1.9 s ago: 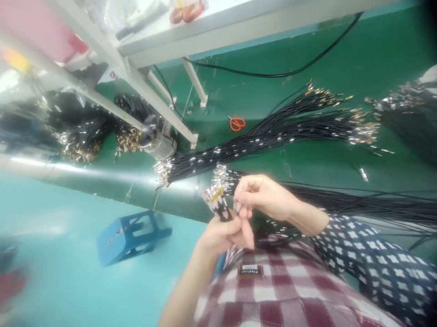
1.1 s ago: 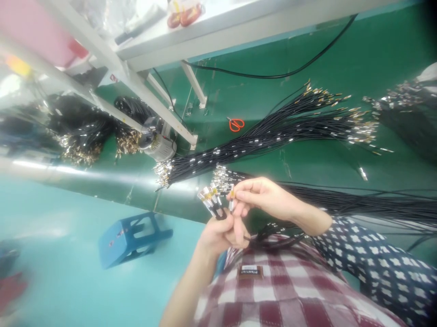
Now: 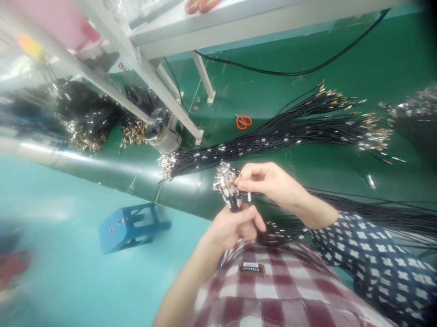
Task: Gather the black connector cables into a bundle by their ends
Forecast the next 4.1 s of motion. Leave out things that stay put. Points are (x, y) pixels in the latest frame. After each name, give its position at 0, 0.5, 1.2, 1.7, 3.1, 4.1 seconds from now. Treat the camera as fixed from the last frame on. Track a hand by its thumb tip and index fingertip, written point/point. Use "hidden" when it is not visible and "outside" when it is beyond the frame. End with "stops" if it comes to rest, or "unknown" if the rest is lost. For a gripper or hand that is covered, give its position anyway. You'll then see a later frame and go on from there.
bundle of black connector cables: (232, 201) (230, 200) (234, 203) (239, 199) (211, 198) (205, 206)
left hand: (256, 207)/(260, 229) (251, 207)/(258, 230) (252, 213)/(259, 235) (261, 209)/(263, 229) (223, 191)/(234, 204) (220, 200)/(223, 208)
right hand: (236, 187)/(244, 187) (248, 170)/(238, 173) (231, 178)/(238, 191) (242, 171)/(227, 178) (268, 212)/(274, 229) (252, 201)/(252, 203)

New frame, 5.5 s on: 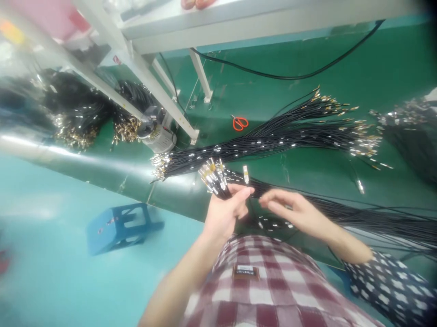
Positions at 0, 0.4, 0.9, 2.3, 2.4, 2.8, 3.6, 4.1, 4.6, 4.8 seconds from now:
bundle of black connector cables: (221, 189) (225, 193) (203, 197) (216, 194) (216, 194) (209, 197) (200, 196) (210, 191) (213, 195) (218, 197)
black connector cable: (257, 213) (251, 200) (254, 218) (249, 212) (243, 207) (237, 215) hidden hidden hidden hidden
black connector cable: hidden hidden hidden hidden hidden hidden (265, 194) (245, 214) (247, 214) (249, 221)
left hand: (250, 190)/(249, 193) (256, 196)/(253, 201) (220, 190)/(229, 197) (238, 191)/(244, 194) (236, 192)/(243, 194) (228, 192)/(236, 197) (216, 188)/(221, 190) (234, 187)/(239, 191) (237, 192)/(243, 190) (245, 197)/(247, 202)
right hand: (267, 205)/(261, 209) (244, 181)/(248, 186) (259, 220)/(259, 225) (251, 219)/(252, 217) (244, 212)/(244, 208) (241, 214)/(242, 222) (266, 198)/(268, 200) (250, 227)/(251, 230) (250, 221)/(252, 237) (258, 205)/(255, 214)

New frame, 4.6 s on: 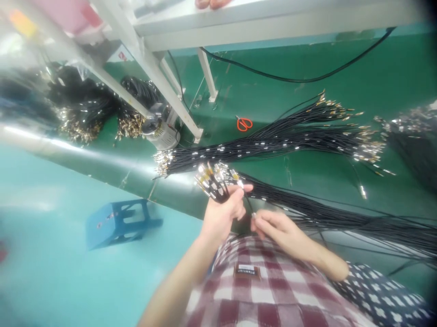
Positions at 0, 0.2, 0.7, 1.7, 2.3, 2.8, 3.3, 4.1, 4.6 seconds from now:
bundle of black connector cables: (218, 193) (224, 196) (225, 200) (225, 200) (226, 198) (222, 198) (220, 197) (200, 205) (214, 184)
black connector cable: hidden hidden hidden hidden hidden hidden hidden (254, 192) (259, 212)
left hand: (243, 191)/(248, 189) (251, 196)/(252, 202) (254, 200)/(250, 207) (250, 199)/(251, 209) (258, 202)/(243, 211) (254, 201)/(246, 209) (247, 196)/(246, 202) (214, 198)/(211, 220) (239, 182)/(242, 177)
right hand: (255, 220)/(256, 237) (263, 205)/(259, 214) (246, 188)/(250, 195) (247, 186)/(250, 191) (247, 187)/(253, 195) (258, 181)/(250, 193) (248, 216)/(252, 222) (253, 188)/(252, 190) (264, 220)/(259, 224)

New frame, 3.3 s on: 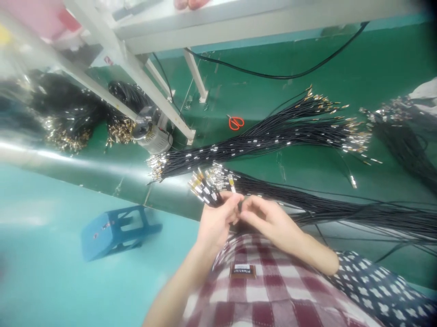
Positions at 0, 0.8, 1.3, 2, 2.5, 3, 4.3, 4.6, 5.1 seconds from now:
bundle of black connector cables: (212, 197) (195, 207) (206, 185) (210, 187) (211, 189) (213, 191) (214, 195) (213, 193) (204, 190)
black connector cable: hidden (249, 189) (252, 209) (258, 220) (263, 227) (246, 212) (251, 205) (250, 210) (254, 215)
left hand: (239, 194)/(239, 200) (208, 198)/(206, 220) (231, 181)/(233, 176) (241, 186)/(236, 188) (237, 186)/(243, 182) (244, 195)/(236, 198) (247, 198)/(244, 196) (245, 195)/(238, 196) (234, 186)/(235, 184)
right hand: (242, 213)/(247, 219) (248, 185)/(247, 188) (258, 217)/(254, 221) (262, 230)/(261, 235) (269, 237)/(267, 243) (249, 219)/(250, 221) (252, 207)/(259, 226) (250, 218)/(249, 221) (258, 218)/(262, 233)

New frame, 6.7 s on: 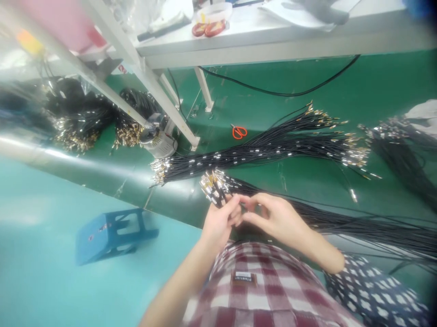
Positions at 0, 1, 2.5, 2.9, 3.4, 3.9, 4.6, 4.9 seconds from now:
bundle of black connector cables: (220, 197) (194, 211) (208, 198) (214, 201) (203, 196) (203, 222) (208, 195) (219, 190)
black connector cable: hidden (257, 193) (258, 224) (248, 219) (263, 228) hidden hidden hidden
black connector cable: hidden hidden hidden hidden hidden (273, 208) (254, 194) (247, 197)
left hand: (240, 195)/(246, 202) (214, 205)/(215, 212) (236, 196)/(238, 193) (243, 202)/(242, 207) (227, 192)/(233, 193) (197, 202)/(199, 219) (226, 191)/(229, 188) (241, 189)/(243, 184)
right hand: (244, 215)/(249, 215) (258, 197)/(258, 195) (265, 232)/(265, 241) (251, 222)/(250, 225) (270, 231)/(268, 237) (268, 211)/(271, 213) (254, 199)/(258, 201) (246, 200)/(251, 204)

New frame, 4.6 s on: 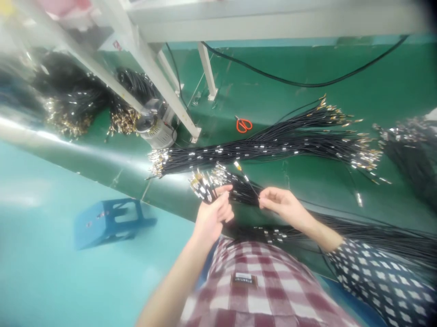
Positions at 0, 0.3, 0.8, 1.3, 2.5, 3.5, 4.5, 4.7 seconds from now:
bundle of black connector cables: (208, 195) (221, 191) (200, 220) (179, 237) (201, 223) (187, 264) (210, 217) (200, 215)
black connector cable: hidden hidden hidden (239, 205) (235, 233) hidden hidden hidden
left hand: (229, 192)/(232, 189) (246, 192)/(248, 186) (218, 212)/(223, 226) (189, 227)/(192, 246) (221, 218)/(228, 218) (204, 252)/(212, 269) (236, 217)/(236, 213) (226, 211)/(230, 201)
right hand: (259, 202)/(261, 204) (252, 205)/(256, 208) (242, 211)/(243, 215) (238, 211)/(239, 213) (239, 234)/(243, 239) (241, 238)/(241, 239) (254, 233)/(251, 243) (254, 233)/(250, 241)

